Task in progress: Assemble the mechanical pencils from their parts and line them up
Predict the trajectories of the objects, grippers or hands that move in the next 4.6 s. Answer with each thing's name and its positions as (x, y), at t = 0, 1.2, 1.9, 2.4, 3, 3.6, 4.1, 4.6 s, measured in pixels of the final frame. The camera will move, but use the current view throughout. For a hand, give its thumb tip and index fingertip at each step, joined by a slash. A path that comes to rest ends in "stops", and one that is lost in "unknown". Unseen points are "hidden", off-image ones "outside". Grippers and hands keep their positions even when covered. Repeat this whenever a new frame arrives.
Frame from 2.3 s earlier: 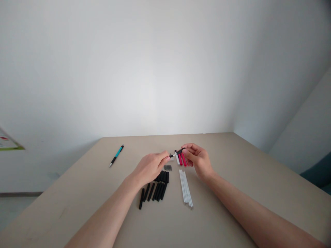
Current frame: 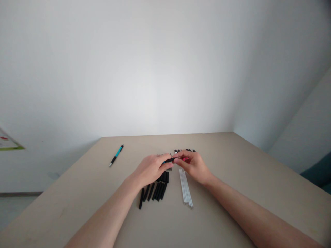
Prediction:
teal and black mechanical pencil: (165, 162) (165, 150) (166, 151) (164, 151) (165, 153) (165, 152) (168, 157) (168, 159)
black grip sleeve: (171, 160) (167, 149) (167, 151) (165, 150) (166, 152) (166, 152) (170, 156) (171, 158)
small metal cone tip: hidden hidden hidden hidden hidden (172, 149) (173, 155) (175, 158)
left hand: (172, 164)/(172, 162) (165, 152)/(166, 154) (165, 153)/(162, 161) (163, 153)/(161, 161) (163, 154)/(162, 161) (163, 154)/(163, 161) (168, 158)/(165, 166) (170, 161)/(171, 161)
right hand: (175, 160)/(173, 159) (172, 160)/(168, 155) (171, 158)/(168, 155) (173, 157)/(168, 151) (175, 154)/(170, 148) (176, 155)/(171, 148) (175, 156)/(172, 155) (176, 155)/(176, 163)

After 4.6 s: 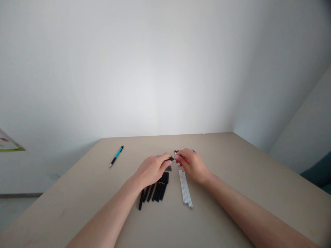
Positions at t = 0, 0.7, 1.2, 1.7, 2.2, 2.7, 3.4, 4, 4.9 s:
teal and black mechanical pencil: (168, 160) (170, 160) (170, 161) (171, 162) (171, 159) (168, 155) (169, 154) (162, 151) (152, 156)
black grip sleeve: (171, 158) (171, 160) (172, 161) (172, 162) (172, 159) (175, 154) (176, 154) (170, 157) (153, 166)
small metal cone tip: (175, 158) (174, 160) (175, 161) hidden hidden hidden hidden hidden (153, 173)
left hand: (170, 162)/(171, 162) (169, 161)/(169, 166) (170, 162)/(170, 166) (170, 163)/(169, 167) (168, 159)/(167, 166) (166, 157)/(166, 157) (164, 154)/(165, 155) (158, 145)/(149, 139) (152, 143)/(150, 135)
right hand: (176, 155)/(176, 163) (176, 159)/(176, 165) (175, 161)/(175, 164) (174, 160)/(179, 168) (177, 156)/(182, 165) (182, 151)/(189, 162) (182, 149)/(192, 161) (174, 158)/(176, 169) (174, 160)/(175, 170)

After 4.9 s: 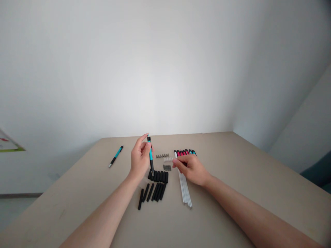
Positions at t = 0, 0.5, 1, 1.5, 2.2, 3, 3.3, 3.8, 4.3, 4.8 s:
teal and black mechanical pencil: (151, 156) (132, 152) (132, 151) (132, 150) (125, 150) (124, 150) (122, 150) (122, 150) (124, 148) (119, 157)
black grip sleeve: (152, 165) hidden hidden hidden hidden hidden hidden hidden hidden (116, 162)
small metal cone tip: (153, 173) hidden hidden hidden hidden hidden hidden hidden hidden (113, 167)
left hand: (151, 143)/(149, 135) (134, 149)/(131, 148) (134, 152)/(131, 151) (132, 152)/(130, 149) (123, 153)/(121, 153) (118, 153)/(117, 154) (118, 153)/(116, 154) (118, 153)/(118, 152) (121, 150)/(119, 147) (157, 156)/(158, 158)
right hand: (173, 160)/(174, 170) (174, 160)/(175, 170) (174, 161)/(175, 170) (173, 161)/(174, 172) (173, 162)/(175, 172) (174, 162)/(175, 172) (174, 162)/(175, 172) (181, 153)/(186, 165) (192, 146)/(191, 154) (198, 156)/(196, 154)

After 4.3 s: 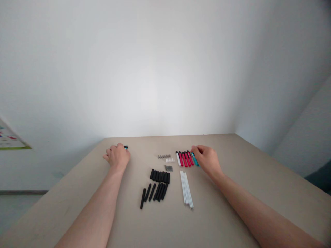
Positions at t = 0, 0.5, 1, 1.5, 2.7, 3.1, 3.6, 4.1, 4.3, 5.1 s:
teal and black mechanical pencil: (126, 148) (121, 157) stops
teal pencil barrel: (197, 158) (196, 156) (196, 152) (202, 155) (170, 154) (170, 154) (158, 147) (161, 154) (163, 155) (168, 151)
small white plastic insert: hidden hidden hidden hidden (233, 178) (233, 178) (204, 163) (178, 149) (178, 152) (180, 151)
left hand: (124, 150)/(121, 147) (159, 156)/(160, 159) (163, 157)/(167, 151) (164, 157)/(168, 155) (166, 156)/(167, 158) (163, 156)/(167, 158) (155, 150)/(159, 150) (155, 153)/(162, 153) (154, 155)/(166, 154) (165, 156)/(166, 155)
right hand: (194, 147)/(193, 155) (199, 158)/(197, 156) (194, 152)/(190, 151) (208, 159)/(206, 157) (189, 148)/(186, 150) (193, 154)/(191, 154) (238, 181)/(235, 180) (183, 150)/(177, 150) (183, 153)/(179, 156) (185, 152)/(179, 154)

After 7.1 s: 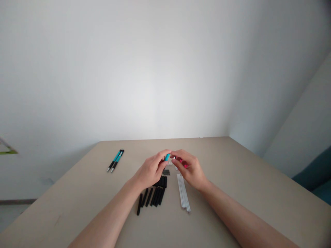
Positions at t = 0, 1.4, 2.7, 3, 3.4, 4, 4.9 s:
teal pencil barrel: (167, 158) (161, 154) (165, 167) (158, 160) (160, 162) (162, 165) (156, 161)
thin white refill tube: (186, 193) (186, 193) (174, 162) (174, 156) (178, 154) (172, 159) (167, 152)
left hand: (166, 163)/(170, 152) (161, 158)/(165, 149) (169, 167)/(171, 168) (165, 158)/(165, 160) (166, 160)/(167, 163) (169, 163)/(169, 166) (163, 157)/(164, 160)
right hand: (174, 160)/(168, 154) (188, 177)/(189, 179) (177, 164)/(174, 167) (175, 164)/(169, 162) (180, 154)/(179, 160) (178, 156)/(177, 159) (168, 192)/(163, 194)

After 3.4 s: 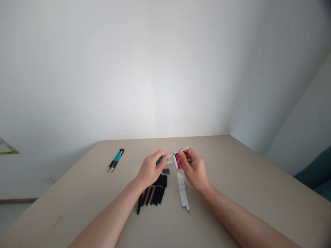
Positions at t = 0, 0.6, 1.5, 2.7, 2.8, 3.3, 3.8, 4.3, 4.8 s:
thin white refill tube: (177, 152) (172, 157) (166, 151) (167, 152) (167, 152) (167, 154) (169, 159) stops
long black tube: (162, 196) (162, 196) (162, 196) (160, 195) (163, 198) (181, 151) (179, 151) (172, 159) (172, 160)
right hand: (180, 152)/(179, 158) (178, 154)/(177, 157) (168, 191)/(163, 192) (167, 198)/(162, 193) (167, 199)/(164, 196) (180, 152)/(181, 156) (179, 151)/(182, 157) (171, 161)/(172, 161) (172, 161)/(172, 160)

